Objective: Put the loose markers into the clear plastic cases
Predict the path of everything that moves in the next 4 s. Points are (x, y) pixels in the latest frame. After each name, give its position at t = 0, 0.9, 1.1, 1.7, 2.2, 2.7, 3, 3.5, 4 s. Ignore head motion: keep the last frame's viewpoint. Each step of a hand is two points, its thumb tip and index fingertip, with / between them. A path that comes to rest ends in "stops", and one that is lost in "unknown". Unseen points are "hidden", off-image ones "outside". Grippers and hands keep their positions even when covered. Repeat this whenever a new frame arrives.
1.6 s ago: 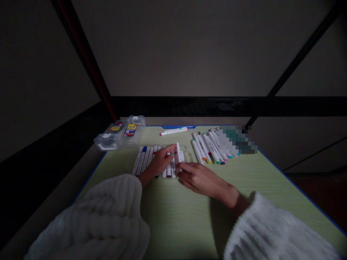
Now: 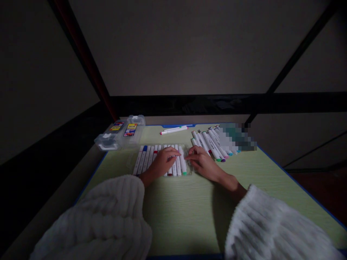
right hand: (192, 161)/(183, 161) (192, 161)/(181, 158) (191, 160)/(181, 157) (191, 159)/(179, 154) (192, 159)/(179, 154) (192, 161)/(179, 156) (192, 160)/(180, 156) (191, 160)/(179, 157) (191, 161)/(179, 159)

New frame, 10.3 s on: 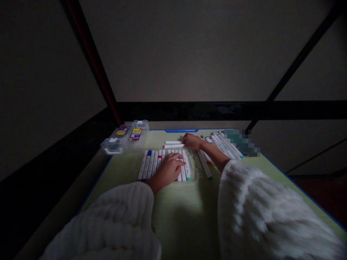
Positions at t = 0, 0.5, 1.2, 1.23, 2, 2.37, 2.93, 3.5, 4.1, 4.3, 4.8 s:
white marker with pink end: (176, 147) (177, 142) (191, 154) (191, 154) (191, 156) (192, 157) (192, 163) stops
left hand: (179, 165)/(188, 166) (179, 165)/(187, 166) (178, 164)/(180, 152) (178, 164)/(180, 152) (178, 164)/(180, 148) (179, 164)/(182, 147) (181, 165)/(186, 149) (183, 165)/(188, 155) (183, 166)/(190, 157) stops
right hand: (184, 147)/(183, 144) (186, 143)/(185, 141) (200, 160)/(202, 159) (200, 160)/(202, 160) (198, 167)/(194, 162) (198, 169)/(189, 158) (190, 182)/(186, 170) (188, 186)/(183, 169) (194, 177)/(187, 162) stops

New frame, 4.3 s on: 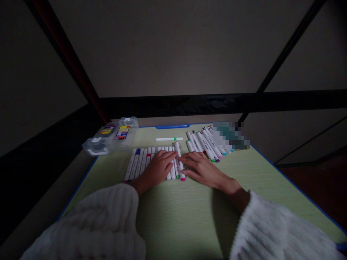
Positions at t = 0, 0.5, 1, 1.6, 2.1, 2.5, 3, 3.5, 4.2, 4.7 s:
right hand: (183, 173)/(176, 159) (183, 173)/(176, 159) (182, 172)/(175, 157) (183, 170)/(176, 155) (182, 169)/(176, 155) (182, 166)/(175, 156) (183, 165)/(177, 154) (183, 167)/(176, 156) (183, 166)/(177, 157) (184, 164)/(176, 156)

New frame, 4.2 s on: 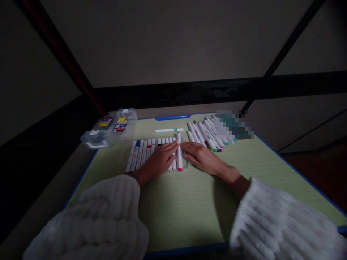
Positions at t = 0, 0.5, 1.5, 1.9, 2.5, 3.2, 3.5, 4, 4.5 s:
white marker with pink end: (179, 152) (180, 152) (180, 151) (180, 148) (186, 137) (198, 131) stops
right hand: (184, 156)/(177, 147) (185, 154)/(176, 147) (176, 175)/(176, 144) (177, 170)/(175, 149) (186, 153)/(178, 145) (199, 144)/(196, 138) (199, 145)/(196, 141) stops

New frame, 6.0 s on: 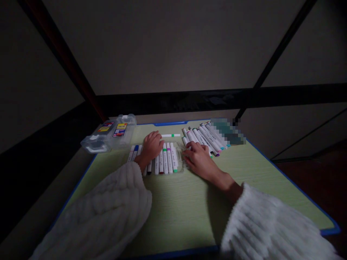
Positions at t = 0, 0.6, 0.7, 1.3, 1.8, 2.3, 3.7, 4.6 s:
thin white marker with green band: (169, 135) (167, 134) (167, 134) (162, 133) (167, 139) (175, 148) (175, 153) (175, 152)
left hand: (162, 141)/(163, 140) (161, 140)/(163, 144) (161, 140)/(163, 145) (157, 138)/(163, 136) (158, 152)/(167, 146) (164, 161)/(175, 155) (178, 168)/(180, 166) (177, 168)/(179, 167)
right hand: (186, 157)/(183, 156) (186, 156)/(184, 157) (185, 156)/(184, 157) (185, 156)/(184, 157) (185, 156)/(183, 158) (185, 149)/(186, 149) (185, 158)/(174, 153) (185, 158)/(174, 154)

